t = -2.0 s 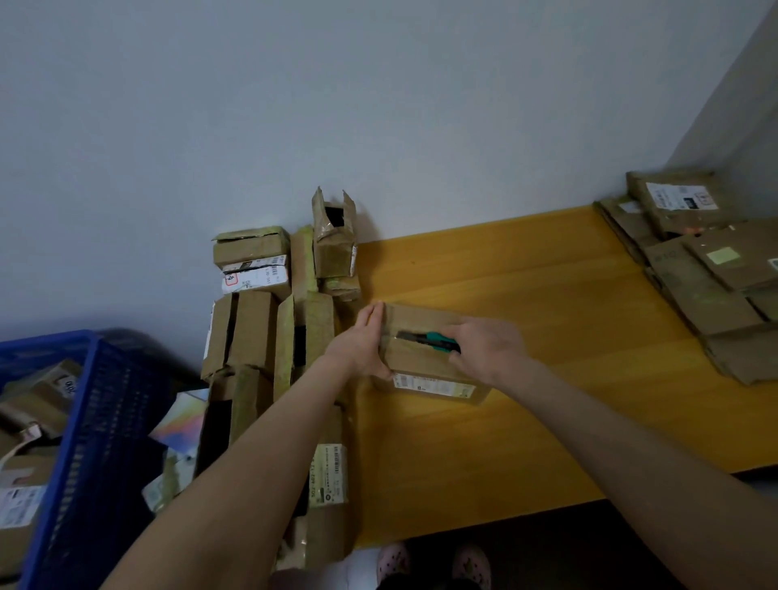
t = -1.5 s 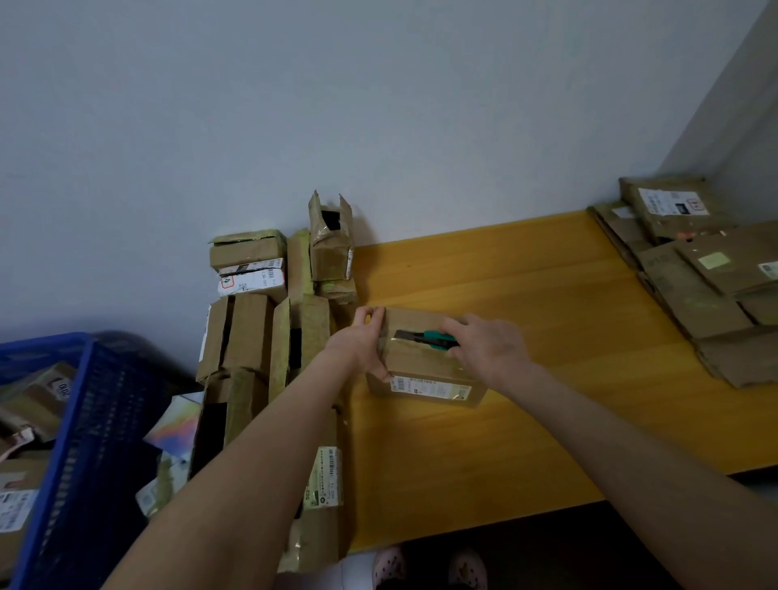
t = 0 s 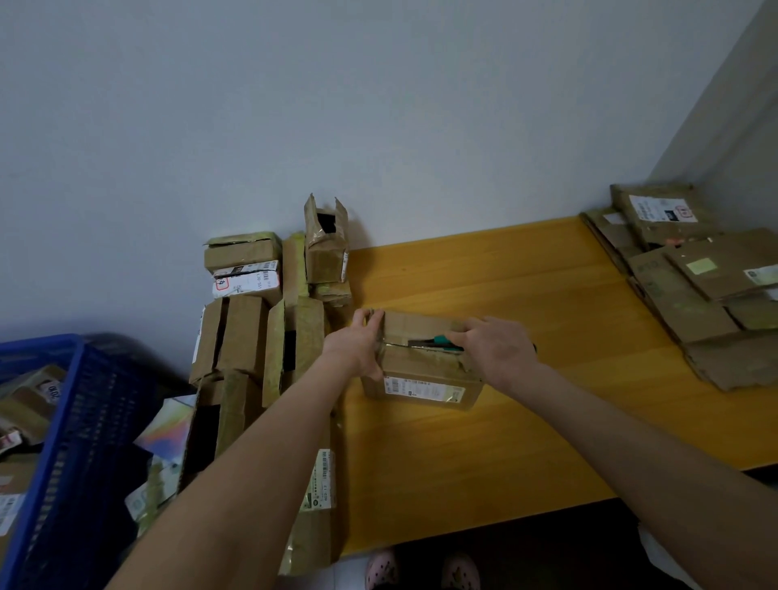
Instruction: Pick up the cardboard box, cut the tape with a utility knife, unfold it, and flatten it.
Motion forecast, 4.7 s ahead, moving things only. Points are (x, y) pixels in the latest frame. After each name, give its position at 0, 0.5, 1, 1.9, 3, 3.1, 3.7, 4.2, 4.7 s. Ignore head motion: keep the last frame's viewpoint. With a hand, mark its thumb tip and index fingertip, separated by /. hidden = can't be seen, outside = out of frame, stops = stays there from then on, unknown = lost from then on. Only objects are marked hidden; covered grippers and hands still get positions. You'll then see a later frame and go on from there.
cardboard box with white shipping label: (422, 358) (420, 359) (422, 358) (428, 350) (414, 347) (412, 348) (427, 349) (411, 299) (407, 321)
green utility knife: (447, 343) (429, 340) (464, 345) (475, 341) (483, 335) (493, 358) (500, 415) stops
left hand: (379, 375)/(380, 301) (379, 379)/(374, 302) (377, 377)/(375, 302) (423, 337)/(417, 294) (377, 311)/(377, 326) (374, 313)/(376, 329) (394, 326)/(395, 336) (371, 265)/(369, 277) (375, 289)/(375, 293)
right hand: (466, 341)/(444, 331) (449, 345)/(423, 325) (470, 350)/(448, 332) (450, 344)/(478, 324) (473, 335)/(486, 322) (485, 365)/(499, 350) (429, 322)/(472, 308) (458, 293)/(456, 303) (420, 329)/(449, 307)

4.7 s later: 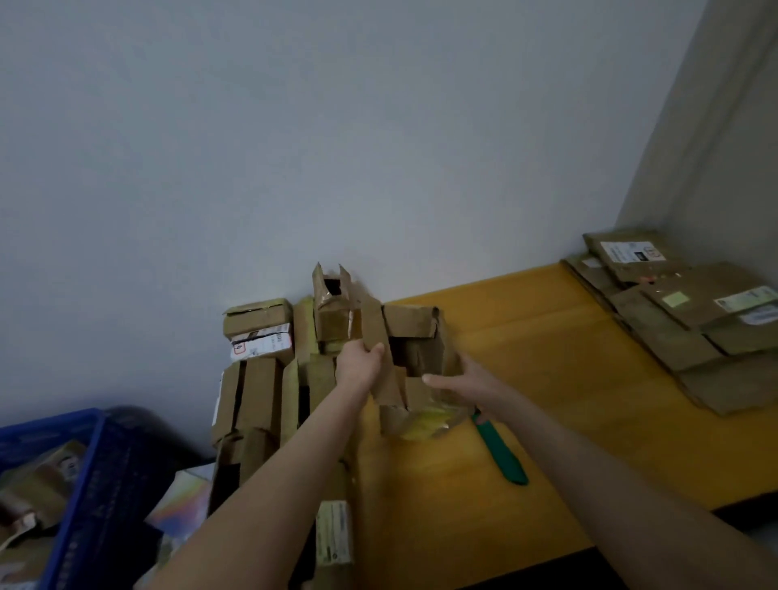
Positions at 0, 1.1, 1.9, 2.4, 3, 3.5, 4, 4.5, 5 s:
cardboard box with white shipping label: (410, 369) (410, 390) (405, 393) (411, 389) (414, 386) (414, 386) (415, 386) (422, 384) (416, 380)
green utility knife: (498, 446) (458, 377) (438, 392) (439, 458) (461, 461) (460, 459) (461, 456) (470, 443) (484, 402)
left hand: (379, 341)/(379, 345) (376, 378)/(352, 343) (391, 402)/(380, 373) (409, 440)/(394, 401) (409, 425)/(404, 416) (405, 431)/(403, 429) (404, 429)/(401, 431) (400, 418)/(397, 420) (403, 390)/(385, 375)
right hand: (422, 374)/(447, 353) (455, 398)/(465, 385) (438, 410)/(452, 396) (442, 467)/(440, 432) (463, 472)/(462, 433) (462, 470)/(462, 437) (464, 462)/(463, 431) (474, 453)/(469, 421) (482, 425)/(491, 399)

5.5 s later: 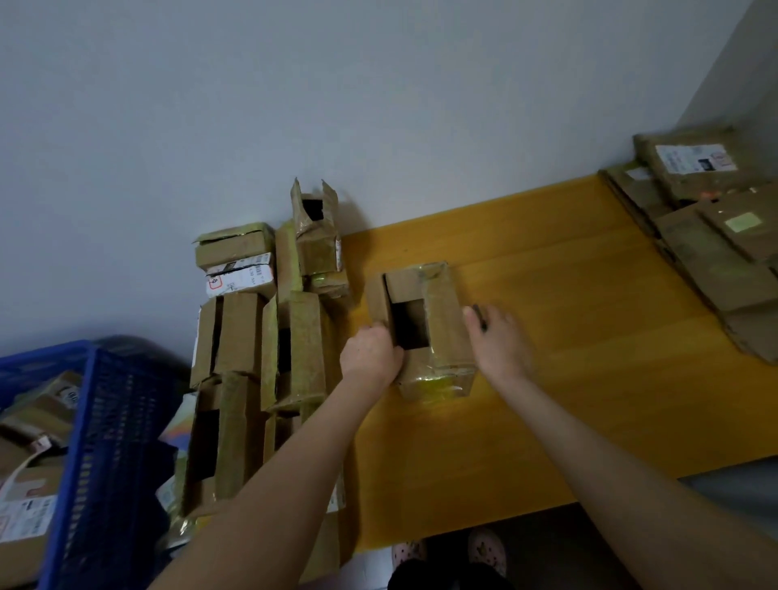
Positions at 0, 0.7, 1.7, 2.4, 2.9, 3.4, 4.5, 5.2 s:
cardboard box with white shipping label: (422, 330) (434, 339) (415, 247) (429, 245) (385, 275) (439, 284) (443, 303) (412, 297)
left hand: (395, 344)/(384, 337) (379, 342)/(381, 345) (372, 227)/(322, 186) (320, 277)/(344, 252) (328, 247)/(343, 271) (386, 332)/(377, 237) (353, 241)/(369, 262) (314, 231)/(356, 229)
right hand: (462, 309)/(484, 305) (476, 352)/(490, 326) (509, 207)/(497, 234) (528, 247)/(521, 241) (502, 309)/(481, 292) (547, 241)/(509, 266) (481, 296)/(507, 280) (472, 306)/(484, 341)

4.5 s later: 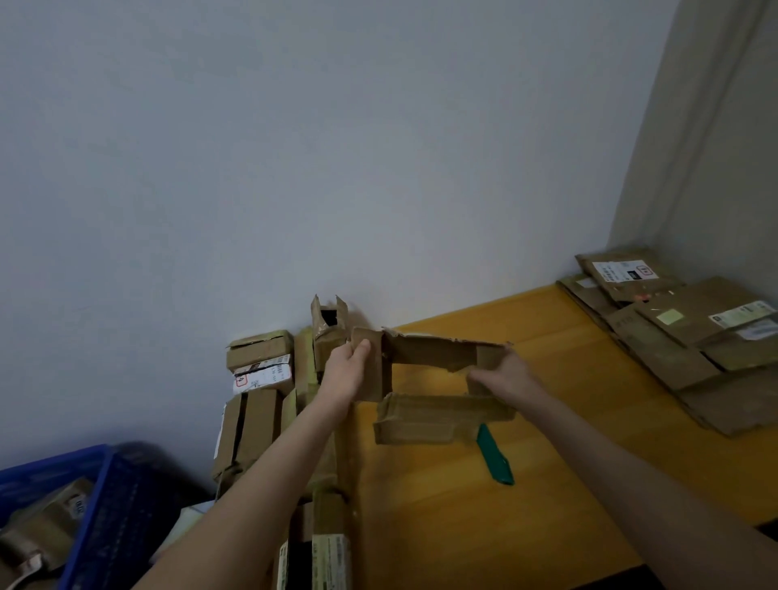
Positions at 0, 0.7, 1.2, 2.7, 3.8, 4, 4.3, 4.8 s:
cardboard box with white shipping label: (432, 383) (408, 382) (419, 398) (447, 510) (450, 514) (453, 514) (452, 512) (442, 489)
left hand: (363, 338)/(374, 352) (335, 331)/(365, 329) (368, 371)/(361, 372) (426, 437)/(411, 412) (425, 479)/(408, 451) (426, 480)/(407, 453) (426, 481)/(408, 453) (398, 438)/(374, 441)
right hand: (460, 377)/(480, 365) (455, 385)/(472, 421) (479, 391)/(501, 355) (430, 439)/(431, 407) (444, 465)/(446, 439) (447, 475)/(450, 445) (447, 476)/(450, 446) (462, 480)/(452, 443)

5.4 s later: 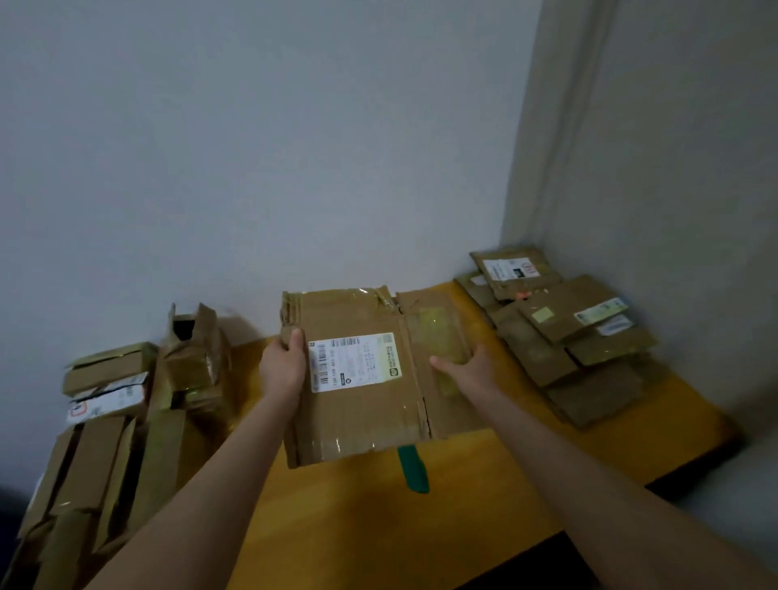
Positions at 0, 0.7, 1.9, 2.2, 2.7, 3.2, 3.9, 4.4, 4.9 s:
cardboard box with white shipping label: (379, 371) (529, 286) (507, 281) stops
small cardboard box with yellowish tape: (152, 474) (152, 474) (152, 474) (152, 474) (170, 453) (193, 471) (289, 428) (305, 421) (318, 413)
left hand: (295, 329)/(302, 347) (479, 303)/(471, 298) (419, 377)/(390, 350) (325, 453)/(300, 415) (165, 484)/(128, 462) (143, 455)/(116, 471) (213, 398)/(221, 403) (266, 394)/(259, 390) (311, 458)/(269, 400)
right hand: (430, 355)/(476, 341) (567, 274)/(583, 247) (455, 345)/(445, 319) (361, 413)/(351, 380) (206, 483)/(229, 435) (155, 451)/(196, 445) (277, 385)/(274, 411) (281, 463)/(307, 386) (358, 451)/(363, 423)

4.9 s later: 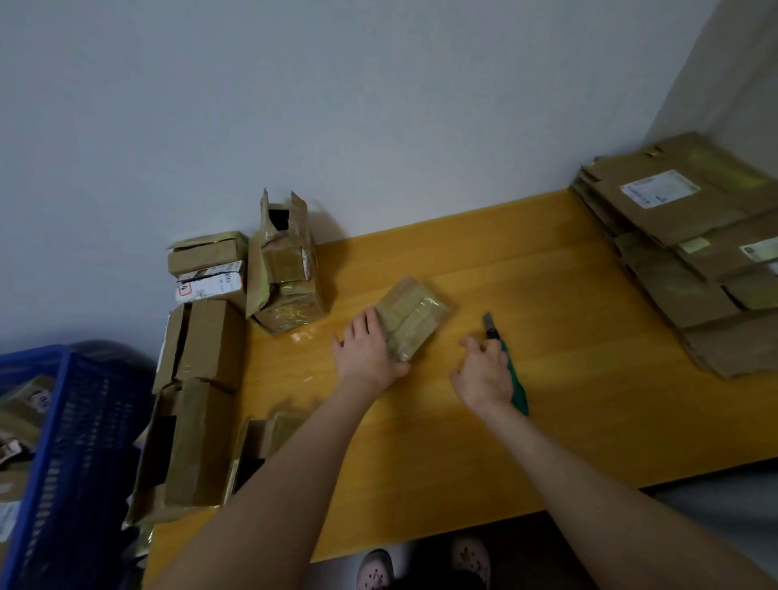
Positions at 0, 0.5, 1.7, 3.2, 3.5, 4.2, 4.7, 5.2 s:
green utility knife: (508, 369) (470, 354) (462, 355) (427, 363) (426, 327) (435, 325) (412, 332) (411, 346)
small cardboard box with yellowish tape: (404, 321) (403, 348) (386, 347) (386, 367) (396, 348) (414, 368) (402, 363) (402, 359)
left hand: (411, 365)/(368, 302) (387, 376)/(379, 307) (386, 371)/(376, 301) (390, 355)/(359, 349) (393, 357)/(363, 339) (388, 397)/(393, 315) (368, 382)/(348, 320) (375, 379)/(351, 325)
right hand: (458, 365)/(464, 338) (474, 379)/(474, 361) (452, 351)/(455, 328) (417, 363)/(424, 352) (417, 332)/(425, 316) (430, 327)/(431, 303) (417, 339)/(409, 316) (412, 345)/(410, 328)

